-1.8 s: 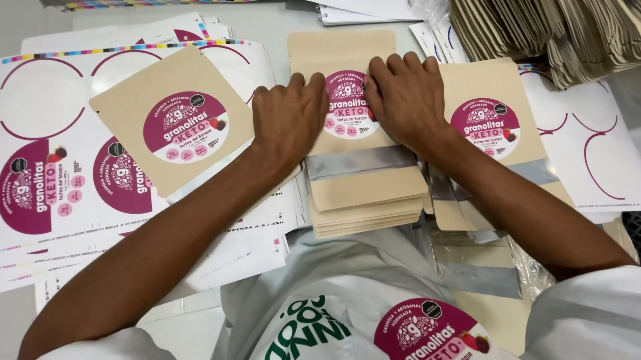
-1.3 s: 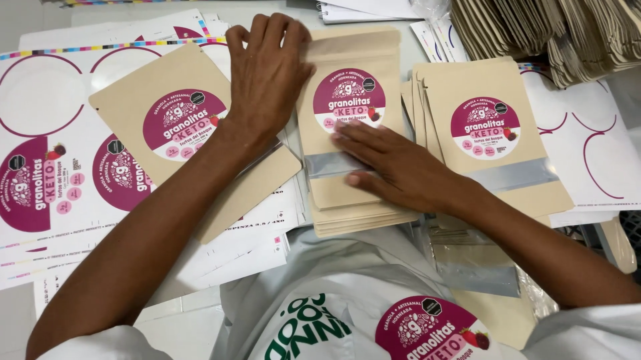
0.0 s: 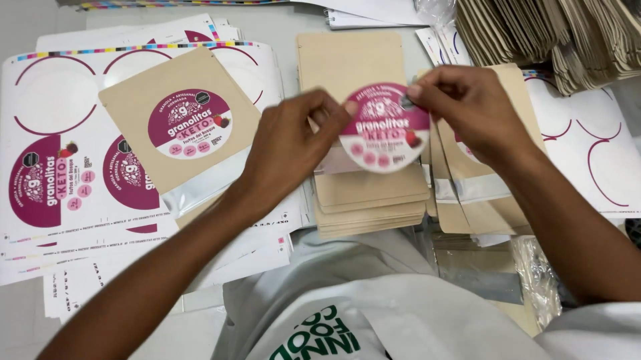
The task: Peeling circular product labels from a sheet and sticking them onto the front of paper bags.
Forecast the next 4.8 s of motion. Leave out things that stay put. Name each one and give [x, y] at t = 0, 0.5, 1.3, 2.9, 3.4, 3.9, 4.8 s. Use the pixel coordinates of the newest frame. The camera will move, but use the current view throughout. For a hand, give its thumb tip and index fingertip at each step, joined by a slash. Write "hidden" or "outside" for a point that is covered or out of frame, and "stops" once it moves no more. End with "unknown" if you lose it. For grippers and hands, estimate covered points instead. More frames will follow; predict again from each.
kraft paper bag with silver strip: [359, 115] [359, 115] [356, 121] [499, 146] stops
round magenta granola label: [385, 127] [354, 106] [352, 106] [492, 131] stops
round magenta granola label: hidden hidden hidden [232, 142] [226, 128] [295, 130] [375, 134]
round magenta granola label: [138, 172] [138, 172] [138, 172] [138, 172] [146, 159] [206, 175] [300, 128]
round magenta granola label: [54, 180] [54, 180] [54, 180] [54, 180] [39, 188] [109, 195] [217, 164]
white sheet of round labels: [140, 140] [140, 140] [140, 140] [142, 136] [137, 126] [203, 126] [283, 92]
left hand: [342, 106]/[343, 130] [329, 87]/[316, 91] [316, 70]/[308, 37] [252, 81]/[230, 39] [235, 46]/[200, 8] unknown
right hand: [415, 90]/[416, 104] [371, 80]/[386, 79] [391, 155]/[374, 128] [549, 133]/[582, 94] [374, 141]/[370, 106] [342, 153]/[327, 143] [425, 116]/[417, 112]

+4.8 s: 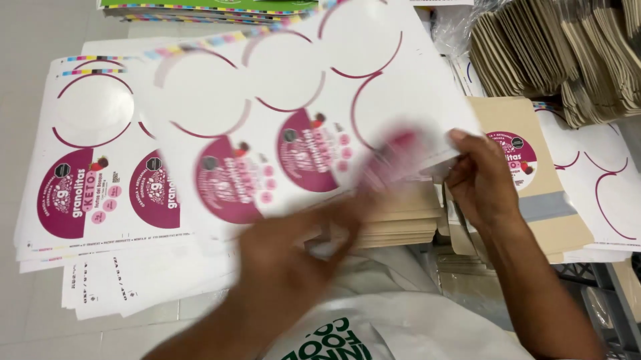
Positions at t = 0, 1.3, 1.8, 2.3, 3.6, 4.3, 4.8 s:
kraft paper bag with silver strip: [401, 200] [401, 200] [401, 200] [401, 200] [401, 200] [381, 133] [228, 138]
round magenta granola label: [393, 160] [445, 340] stops
round magenta granola label: [317, 148] [358, 352] [350, 354] [350, 354] [350, 354] [350, 354] [363, 324]
round magenta granola label: [238, 180] [280, 199] [297, 161] [206, 54] [377, 120] [373, 118] [220, 124]
white sheet of round labels: [301, 112] [309, 138] [330, 114] [352, 25] hidden hidden hidden
left hand: [352, 220]/[354, 218] [321, 332]/[344, 298] [317, 206]/[313, 181] [177, 73]/[194, 96] [345, 106]/[335, 113] [322, 51]/[316, 71] [130, 28]/[115, 58]
right hand: [437, 143]/[429, 138] [367, 161]/[364, 155] [330, 187]/[325, 183] [395, 32]/[395, 41] [396, 109]/[399, 117] [353, 225]/[337, 210] [366, 270]/[368, 273]

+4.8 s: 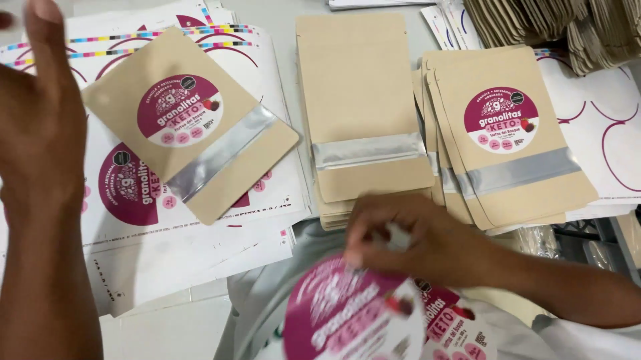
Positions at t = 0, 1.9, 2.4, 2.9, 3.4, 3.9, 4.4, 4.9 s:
kraft paper bag with silver strip: [361, 107] hidden [191, 140] [191, 140] [191, 140] [191, 140] [191, 140] hidden
kraft paper bag with silver strip: hidden [362, 109] [362, 109] [362, 109] [362, 109] [362, 109] [344, 95] [184, 138]
round magenta granola label: [456, 330] [443, 335] [471, 253] [400, 103] [364, 87] [353, 93] [332, 78] [162, 119]
round magenta granola label: [355, 315] hidden [185, 126] [185, 126] [185, 126] [185, 126] [185, 126] hidden
right hand: [353, 261]/[357, 263] [419, 285]/[424, 291] [462, 183]/[464, 197] [434, 60]/[428, 77] [389, 55]/[395, 65] [355, 93]/[350, 65] [394, 99]/[398, 68] [231, 140]/[260, 110]

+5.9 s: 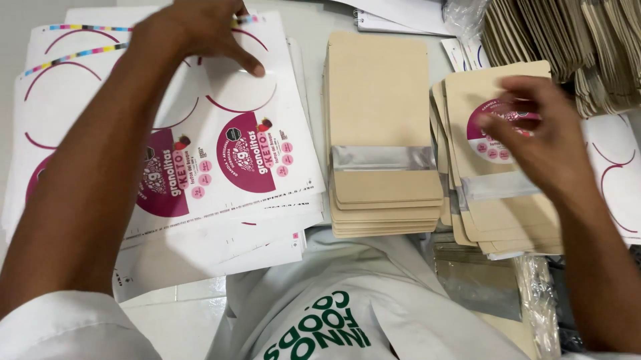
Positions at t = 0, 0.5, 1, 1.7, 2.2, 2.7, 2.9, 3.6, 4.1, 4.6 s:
round magenta granola label: [255, 151] [327, 117] [354, 120] [442, 340] stops
round magenta granola label: [172, 172] [161, 178] [191, 170] [318, 133] [328, 132] [346, 345] [337, 343] stops
round magenta granola label: [87, 157] [87, 157] [87, 157] [242, 178] [268, 170] [293, 162] [294, 160] [247, 37] [281, 51] [394, 118]
white sheet of round labels: [165, 130] [241, 122] [271, 121] [305, 111] [345, 101] [330, 106] [335, 104] [376, 12] hidden hidden
left hand: [262, 76]/[240, 22] [344, 85]/[325, 47] [325, 123]/[334, 125] [381, 192]/[363, 148] [303, 135]/[310, 133] [296, 356]/[310, 332] [312, 184]/[293, 146] [195, 48]/[209, 71] [233, 75]/[242, 64] [369, 98]/[345, 87]
right hand: [481, 122]/[500, 88] [363, 141]/[357, 131] [393, 151]/[378, 153] [373, 156]/[364, 184] [390, 160]/[374, 174] [388, 151]/[376, 148] [359, 156]/[357, 137] [416, 40]/[410, 58] outside/[367, 18] [427, 101]/[423, 113]

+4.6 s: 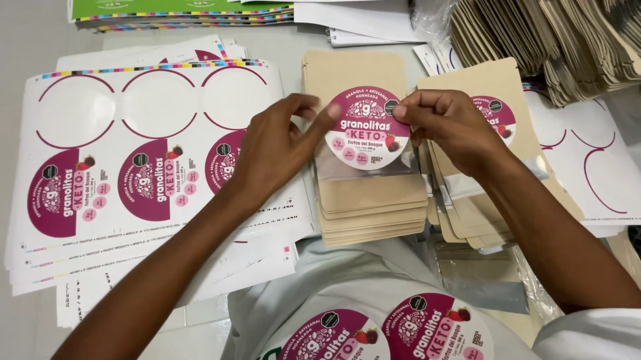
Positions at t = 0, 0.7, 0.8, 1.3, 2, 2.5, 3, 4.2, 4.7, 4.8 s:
kraft paper bag with silver strip: [363, 132] [363, 132] [363, 132] [303, 104] [201, 139] [201, 139] [201, 139] hidden hidden hidden
round magenta granola label: [436, 337] [436, 337] [436, 337] [436, 337] [436, 337] [436, 337] [436, 337] [434, 348] [454, 217] [427, 186]
round magenta granola label: [335, 348] [335, 348] [335, 348] [335, 348] [367, 158] [358, 118] [355, 119] [192, 140] stops
round magenta granola label: [368, 128] [355, 113] [352, 115] [296, 77] [196, 127] [196, 127] [196, 127] hidden hidden hidden
left hand: [335, 113]/[317, 104] [326, 92]/[307, 63] [321, 85]/[305, 52] [211, 27]/[210, 42] [300, 109]/[323, 152] [334, 93]/[320, 101] [321, 88]/[302, 65] [366, 314]/[389, 310] [365, 300]/[381, 295] [360, 236]/[366, 243]
right hand: [395, 109]/[393, 120] [369, 102]/[384, 88] [350, 126]/[345, 90] [328, 294]/[346, 303] [400, 123]/[399, 137] [379, 95]/[386, 105] [336, 174]/[323, 131] [422, 315]/[437, 327] [492, 182]/[490, 200] [466, 154]/[465, 166]

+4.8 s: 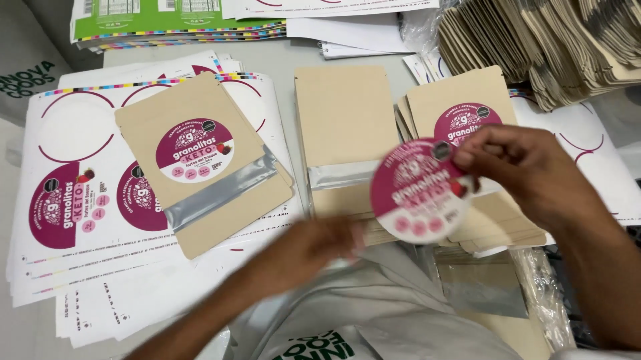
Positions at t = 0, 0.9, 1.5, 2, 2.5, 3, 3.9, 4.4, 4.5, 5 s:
kraft paper bag with silver strip: [351, 140] [351, 140] [317, 126] [203, 164] [484, 142] [483, 164] stops
round magenta granola label: [421, 191] [347, 127] [313, 112] [192, 145] [475, 126] [472, 156] stops
round magenta granola label: [236, 180] [236, 180] [236, 180] [236, 180] [236, 180] [237, 163] [294, 144] [445, 356] stops
round magenta granola label: [151, 194] [151, 194] [151, 194] [151, 194] [151, 194] [163, 187] [262, 206] [306, 164] [300, 160] [319, 154]
white sheet of round labels: [155, 162] [155, 162] [155, 162] [155, 162] [152, 158] [164, 144] [269, 148] [290, 139] [290, 138] [340, 119]
left hand: [356, 241]/[363, 248] [320, 108]/[299, 100] [243, 48]/[239, 46] [115, 109]/[110, 109] [263, 122]/[239, 67] [218, 39]/[193, 23] [259, 151]/[267, 150] [398, 332]/[425, 292] [365, 223]/[350, 175] [296, 170]/[302, 159]
right hand: [458, 159]/[457, 171] [367, 113]/[379, 106] [382, 132]/[389, 102] [235, 151]/[247, 138] [520, 148]/[529, 123] [379, 178]/[365, 150] [384, 180]/[375, 171] [354, 179]/[346, 196] [355, 182]/[350, 208] [371, 188]/[359, 183]

